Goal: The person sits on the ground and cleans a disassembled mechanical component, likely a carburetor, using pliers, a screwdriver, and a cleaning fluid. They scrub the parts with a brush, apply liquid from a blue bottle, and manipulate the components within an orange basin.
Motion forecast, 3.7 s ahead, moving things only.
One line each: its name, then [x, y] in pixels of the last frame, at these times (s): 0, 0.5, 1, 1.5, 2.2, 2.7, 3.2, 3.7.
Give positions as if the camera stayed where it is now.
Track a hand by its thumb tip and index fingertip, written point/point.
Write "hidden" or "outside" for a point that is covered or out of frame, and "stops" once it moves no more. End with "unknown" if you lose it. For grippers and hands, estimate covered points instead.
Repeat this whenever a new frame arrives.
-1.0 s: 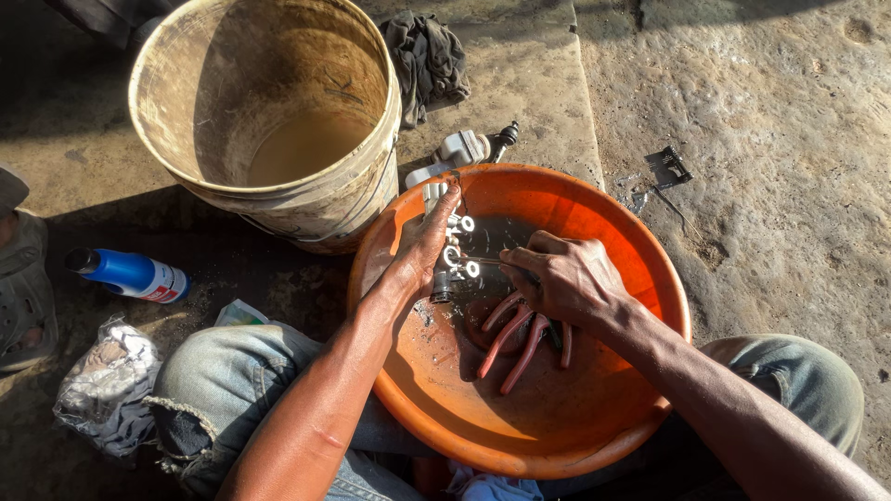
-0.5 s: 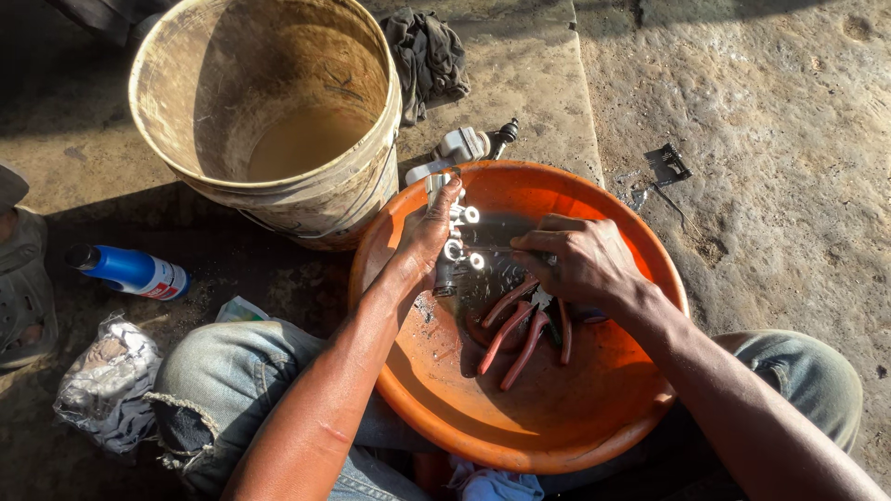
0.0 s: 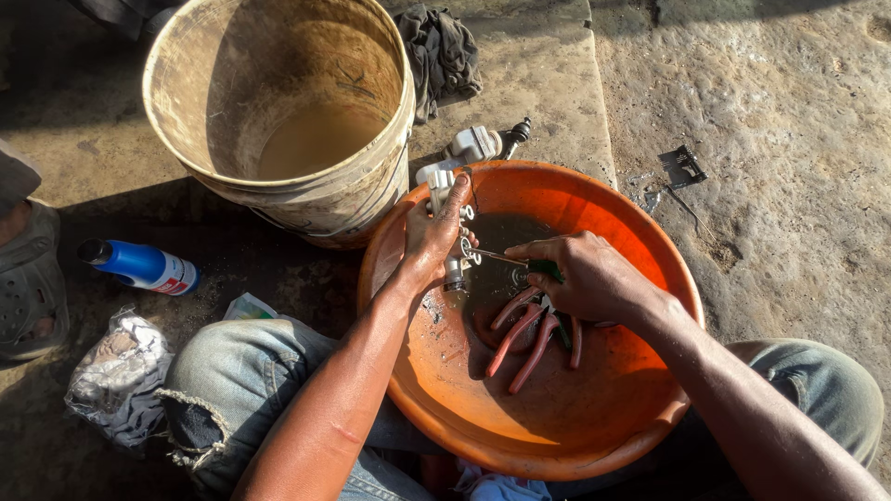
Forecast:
metal master cylinder body: [451, 239] [449, 230] [450, 223] [458, 228] [458, 234] [458, 242] [463, 236] [476, 248]
green-handled screwdriver: [529, 264] [510, 268] [505, 268] [592, 227] [541, 227] [538, 233] [516, 247] [591, 214]
left hand: [466, 182]/[464, 206] [456, 174]/[453, 191] [446, 170]/[443, 186] [452, 167]/[462, 192] [454, 178]/[466, 198] [471, 180]/[478, 210] [467, 180]/[473, 207] [472, 182]/[486, 210]
right hand: [530, 284]/[505, 252] [506, 281]/[492, 252] [494, 283]/[494, 247] [588, 211]/[591, 202] [535, 221]/[527, 224] [531, 243]/[526, 219] [510, 253]/[503, 225] [594, 209]/[584, 210]

